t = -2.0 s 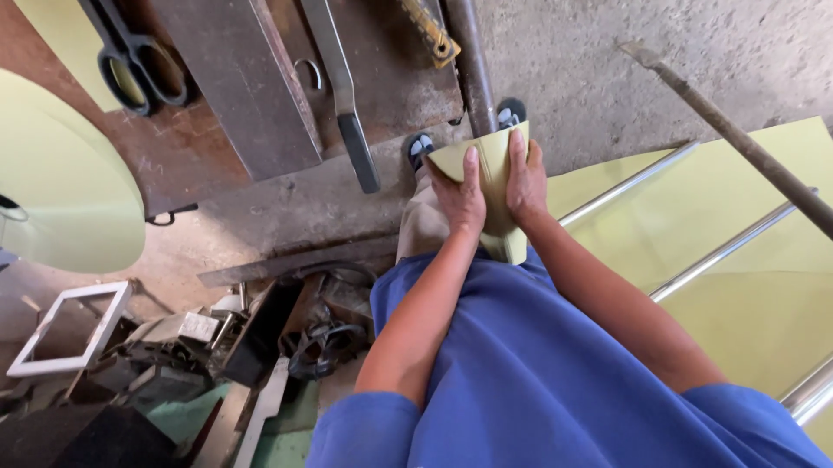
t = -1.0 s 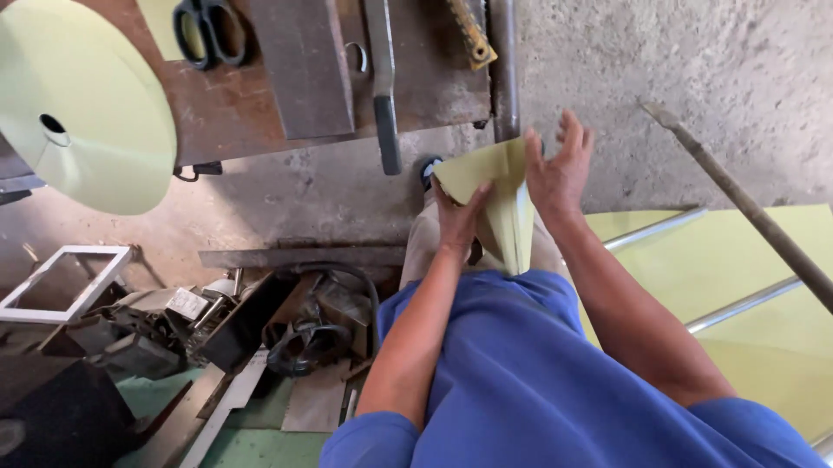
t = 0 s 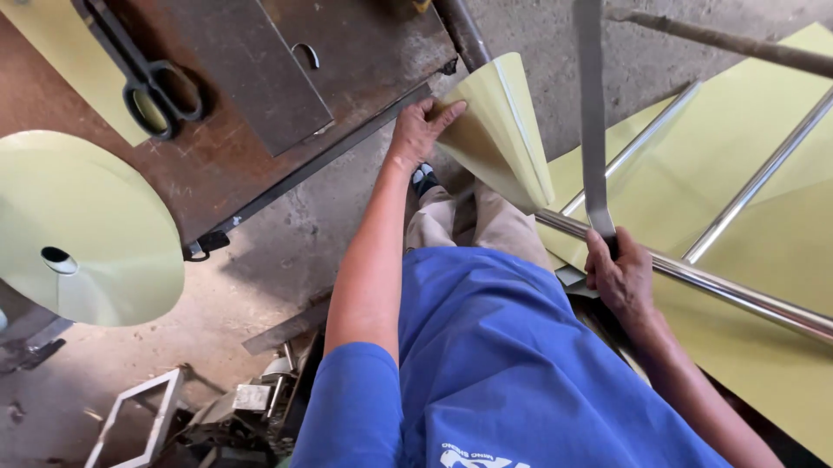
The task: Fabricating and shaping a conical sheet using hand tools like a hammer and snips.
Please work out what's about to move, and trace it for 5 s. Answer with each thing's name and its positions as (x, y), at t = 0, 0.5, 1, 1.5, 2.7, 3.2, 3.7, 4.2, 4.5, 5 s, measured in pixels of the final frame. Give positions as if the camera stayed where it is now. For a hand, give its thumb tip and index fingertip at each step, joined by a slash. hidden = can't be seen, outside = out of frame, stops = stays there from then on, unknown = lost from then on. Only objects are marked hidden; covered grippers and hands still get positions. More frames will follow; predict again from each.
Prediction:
pale yellow sheet-metal cone: (502, 130) (502, 116) (499, 114) (500, 117) (500, 116) (489, 120) (500, 117) (492, 122) (492, 130) (490, 108)
flat steel bar with black handle: (592, 127) (587, 133) (545, 147) (547, 121) (586, 110) (512, 143) (563, 120) (533, 126) (531, 127) (517, 128)
left hand: (460, 111)/(447, 122) (452, 113)/(449, 113) (448, 107)/(445, 108) (463, 105)/(450, 103) (459, 98)/(447, 95) (470, 91)/(450, 93) (449, 100)/(442, 105) (460, 92)/(448, 92) (465, 91)/(449, 93) (441, 111)/(437, 111)
right hand: (588, 235)/(591, 251) (585, 230)/(588, 242) (566, 221)/(576, 231) (564, 218)/(578, 236) (577, 204)/(591, 224) (546, 213)/(565, 231) (553, 210)/(571, 231) (549, 210)/(570, 229) (548, 204)/(570, 225) (540, 209)/(560, 230)

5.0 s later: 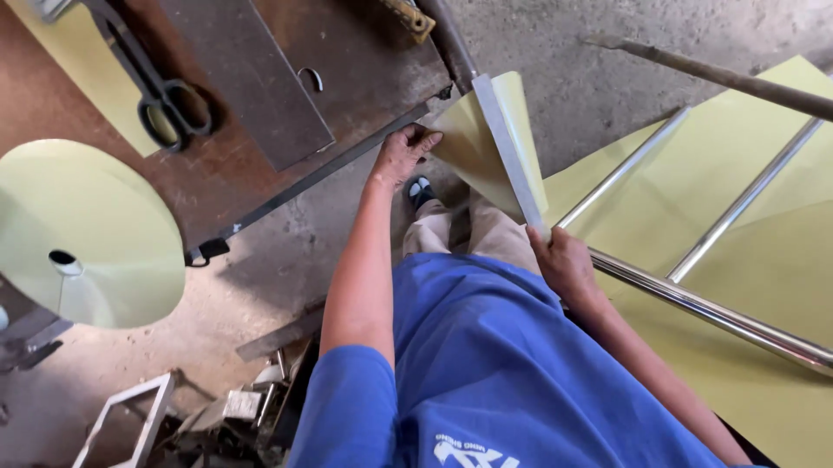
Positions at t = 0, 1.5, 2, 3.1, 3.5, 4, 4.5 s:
pale yellow sheet-metal cone: (484, 143) (482, 165) (483, 164) (478, 163) (485, 170) (485, 169) (486, 159)
flat steel bar with black handle: (510, 161) (509, 180) (517, 176) (496, 175) (574, 179) (524, 171) (510, 176)
left hand: (438, 145)/(435, 145) (448, 151)/(435, 140) (446, 144)/(442, 142) (453, 145)/(443, 135) (447, 149)/(444, 146) (457, 142)/(448, 138) (444, 155)/(437, 148)

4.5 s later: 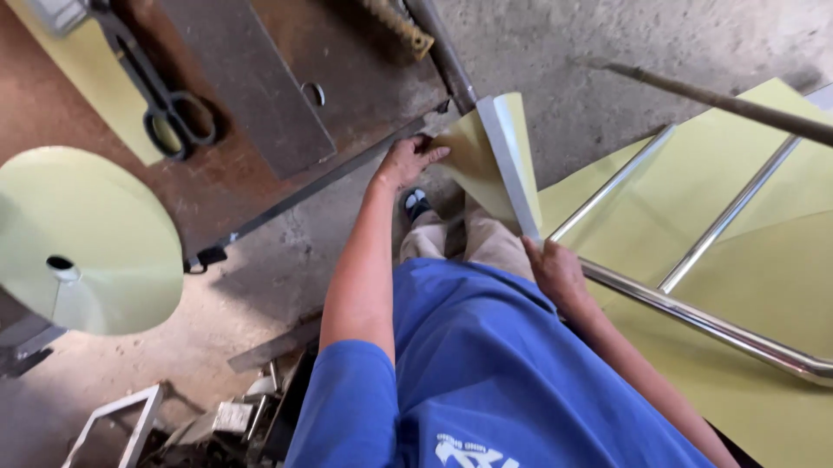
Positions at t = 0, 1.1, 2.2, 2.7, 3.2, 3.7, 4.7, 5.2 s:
pale yellow sheet-metal cone: (487, 159) (487, 163) (485, 166) (477, 168) (482, 162) (480, 169) (478, 160) (474, 174)
flat steel bar with black handle: (510, 175) (513, 176) (545, 165) (521, 167) (583, 161) (519, 168) (531, 146) (491, 190)
left hand: (446, 155)/(438, 148) (468, 138)/(451, 131) (461, 133)/(448, 134) (435, 148)/(433, 145) (447, 148)/(440, 146) (455, 142)/(445, 137) (448, 145)/(441, 140) (455, 141)/(445, 133)

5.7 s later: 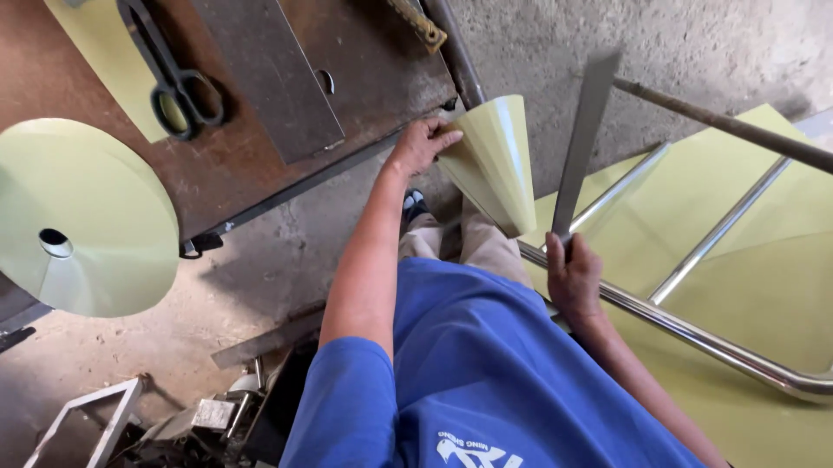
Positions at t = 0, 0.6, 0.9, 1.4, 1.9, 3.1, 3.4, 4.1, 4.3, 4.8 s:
flat steel bar with black handle: (578, 159) (549, 145) (510, 168) (518, 163) (539, 145) (512, 172) (504, 179) (512, 169) (597, 153) (550, 192)
right hand: (543, 234)/(554, 253) (538, 234)/(550, 255) (523, 236)/(541, 259) (528, 231)/(544, 253) (535, 229)/(550, 251) (523, 237)/(538, 258) (515, 241)/(531, 258) (526, 231)/(542, 251) (537, 229)/(549, 249) (544, 227)/(555, 245)

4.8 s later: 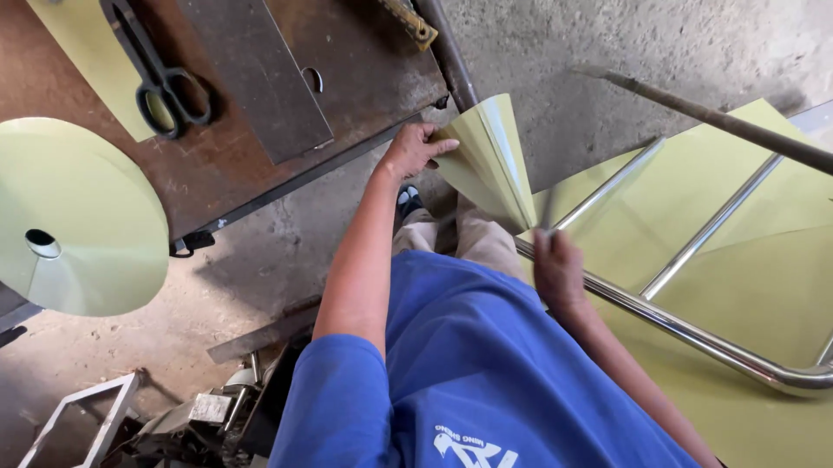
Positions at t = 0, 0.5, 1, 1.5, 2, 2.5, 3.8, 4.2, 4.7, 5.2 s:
pale yellow sheet-metal cone: (487, 159) (483, 172) (474, 173) (483, 168) (478, 170) (482, 158) (478, 173) (478, 173) (525, 249) (630, 226)
flat steel bar with black handle: (549, 202) (507, 185) (500, 188) (531, 166) (529, 187) (523, 156) (517, 178) (446, 173) (367, 65) (367, 65)
left hand: (456, 148)/(451, 147) (460, 151)/(454, 148) (445, 160)/(440, 150) (456, 150)/(448, 145) (459, 149)/(447, 146) (452, 148)/(447, 141) (451, 153)/(438, 154) (447, 166)/(447, 161) (496, 236)/(483, 233) (594, 282)/(597, 180)
right hand: (543, 236)/(554, 254) (527, 243)/(545, 262) (515, 243)/(534, 264) (530, 241)/(546, 262) (519, 249)/(534, 264) (526, 242)/(542, 255) (522, 246)/(538, 268) (485, 239)/(509, 252) (536, 135)/(549, 127) (719, 269)/(652, 226)

